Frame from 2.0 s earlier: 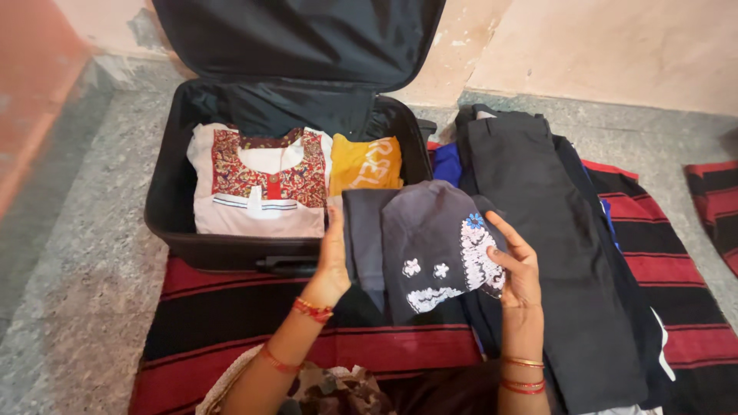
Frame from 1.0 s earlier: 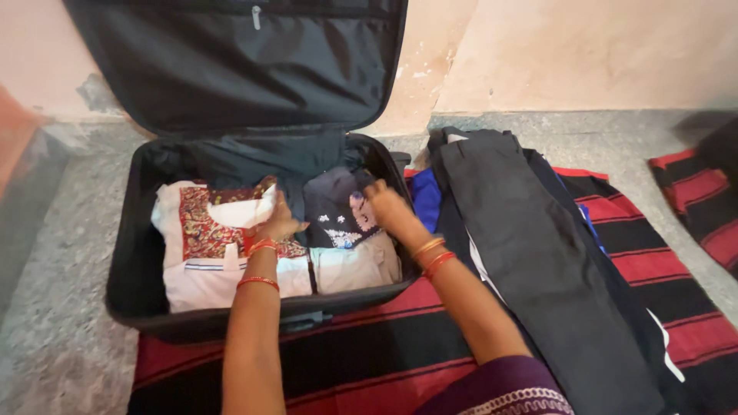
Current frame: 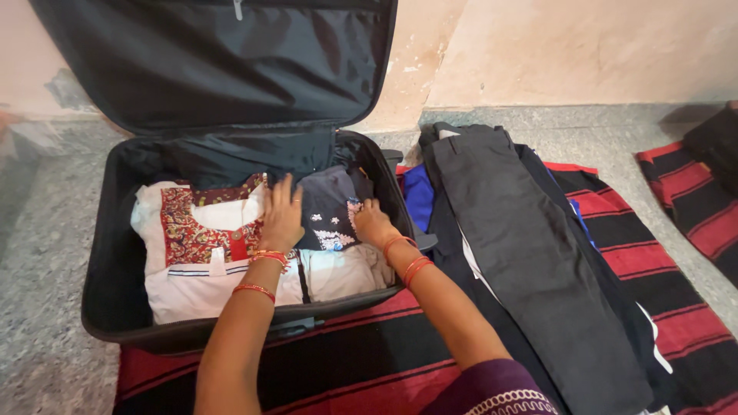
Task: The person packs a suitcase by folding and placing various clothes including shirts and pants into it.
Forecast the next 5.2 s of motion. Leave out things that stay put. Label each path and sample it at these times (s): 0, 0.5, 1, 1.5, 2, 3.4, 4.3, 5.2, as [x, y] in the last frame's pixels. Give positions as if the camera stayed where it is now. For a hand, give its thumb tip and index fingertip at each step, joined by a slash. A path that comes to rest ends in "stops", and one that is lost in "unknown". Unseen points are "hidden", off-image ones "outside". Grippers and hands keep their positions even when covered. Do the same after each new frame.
dark gray trousers: [530, 251] [530, 251] [530, 251] [530, 251] [530, 251] [530, 251] [530, 251] [506, 228]
left hand: [296, 226]/[297, 189] [325, 237]/[306, 202] [323, 235]/[306, 203] [321, 234]/[305, 203] [318, 232]/[307, 206] [413, 235]/[416, 233] [500, 315]/[507, 292] [502, 311]/[510, 289]
right hand: [360, 226]/[360, 220] [345, 238]/[351, 210] [344, 237]/[351, 209] [347, 237]/[351, 214] [378, 276]/[375, 260] [475, 293]/[490, 262] [502, 272]/[500, 265] [599, 372]/[637, 393]

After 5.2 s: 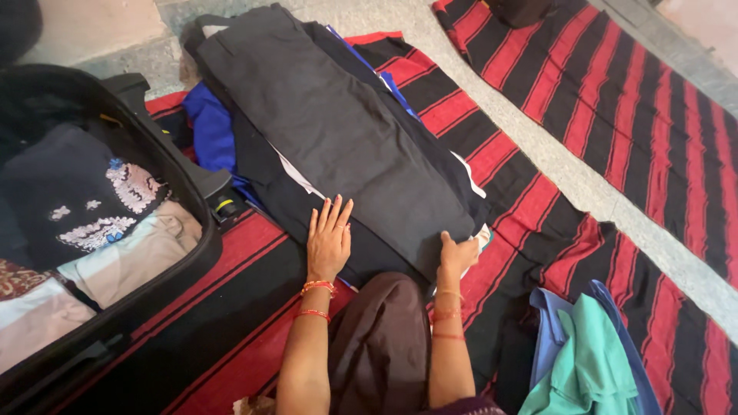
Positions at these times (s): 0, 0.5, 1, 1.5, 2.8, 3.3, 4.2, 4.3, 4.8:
dark gray trousers: [332, 134] [332, 129] [317, 115] [316, 114] [306, 112] [327, 117] [348, 155] [359, 161] [342, 146]
left hand: [348, 225]/[350, 200] [348, 226]/[350, 201] [347, 227]/[348, 202] [347, 229]/[348, 204] [346, 229]/[344, 213] [335, 233]/[344, 205] [328, 237]/[339, 206] [327, 238]/[339, 207] [329, 241]/[334, 210]
right hand: [444, 233]/[472, 236] [460, 204]/[466, 195] [387, 169]/[391, 156] [406, 178]/[429, 179] [385, 162]/[390, 150] [407, 160]/[408, 149] [587, 236]/[616, 217] [593, 260]/[627, 245] [489, 200]/[519, 181]

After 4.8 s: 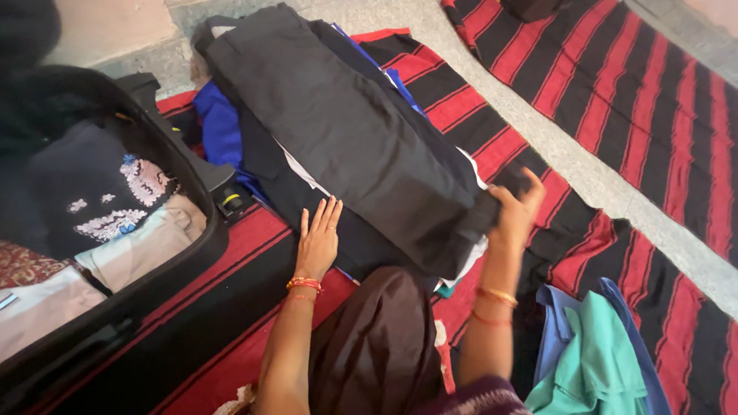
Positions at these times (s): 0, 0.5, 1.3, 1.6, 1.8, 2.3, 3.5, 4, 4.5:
dark gray trousers: [346, 138] [338, 130] [335, 130] [336, 130] [336, 130] [336, 131] [319, 106] stops
right hand: [492, 192]/[523, 174] [381, 185]/[391, 161] [389, 225]/[391, 207] [390, 222]/[390, 211] [424, 219]/[431, 210] [450, 228]/[453, 224] [377, 170]/[400, 157] [390, 168]/[395, 161] [383, 162]/[409, 154]

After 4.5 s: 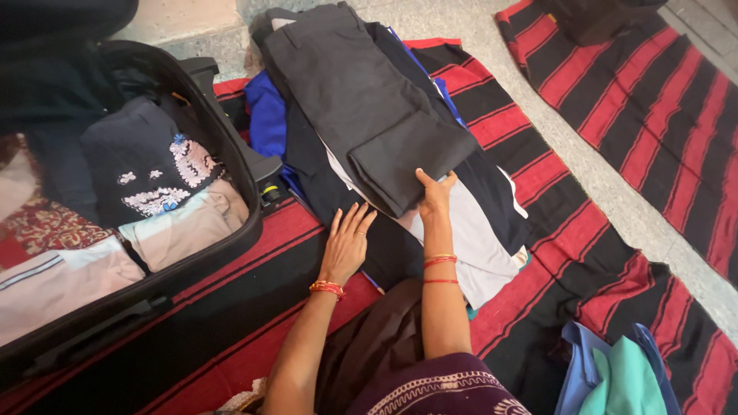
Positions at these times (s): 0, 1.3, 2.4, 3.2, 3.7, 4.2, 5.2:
dark gray trousers: [362, 108] [385, 149] [367, 122] stops
right hand: [418, 171]/[445, 165] [446, 211]/[474, 203] [344, 197]/[355, 160] [339, 201]/[354, 162] [379, 178]/[373, 169] [375, 184]/[371, 173] [385, 172]/[389, 157]

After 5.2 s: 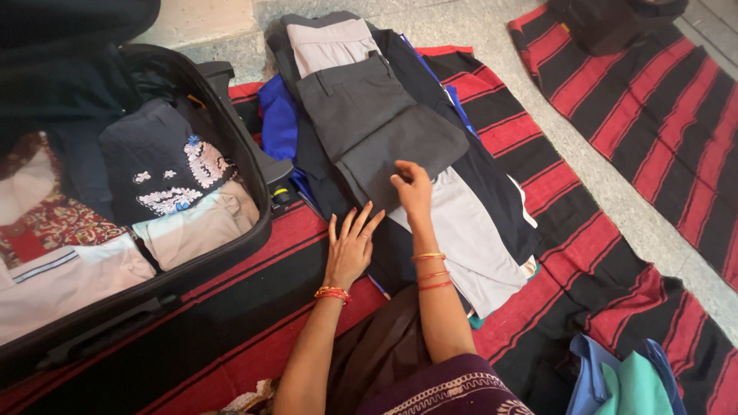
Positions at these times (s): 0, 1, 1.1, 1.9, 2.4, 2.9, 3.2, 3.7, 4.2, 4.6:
dark gray trousers: [378, 127] [377, 129] [377, 129] [389, 159] [390, 163] [390, 161] [402, 170] [398, 171] [408, 177] [408, 177]
left hand: [368, 239]/[382, 211] [370, 236]/[379, 210] [369, 236]/[379, 210] [362, 236]/[363, 227] [357, 235]/[356, 225] [354, 236]/[354, 229] [363, 241]/[364, 234] [359, 240]/[362, 231] stops
right hand: [393, 177]/[398, 162] [413, 176]/[420, 170] [408, 176]/[420, 166] [414, 191]/[433, 174] [440, 178]/[439, 184] [432, 183]/[456, 171] [458, 194]/[489, 191] [369, 199]/[391, 166] [362, 187]/[371, 159] [341, 195]/[343, 164]

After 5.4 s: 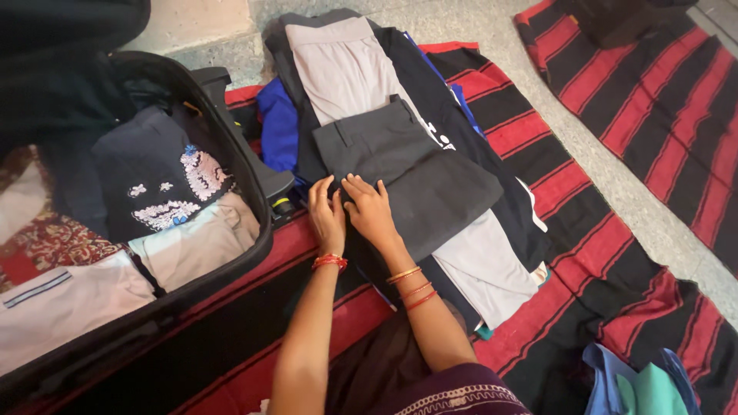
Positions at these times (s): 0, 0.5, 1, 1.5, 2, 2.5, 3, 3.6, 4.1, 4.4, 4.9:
left hand: [336, 191]/[329, 176] [339, 193]/[330, 183] [340, 187]/[334, 191] [338, 190]/[334, 195] [338, 192]/[338, 188] stops
right hand: [349, 205]/[344, 180] [349, 207]/[346, 182] [352, 210]/[350, 186] [353, 210]/[351, 187] [357, 210]/[356, 187] [357, 212]/[357, 188] [359, 212]/[359, 188] [355, 215]/[355, 190] [366, 199]/[363, 184] [406, 181]/[406, 170] [397, 187]/[397, 179]

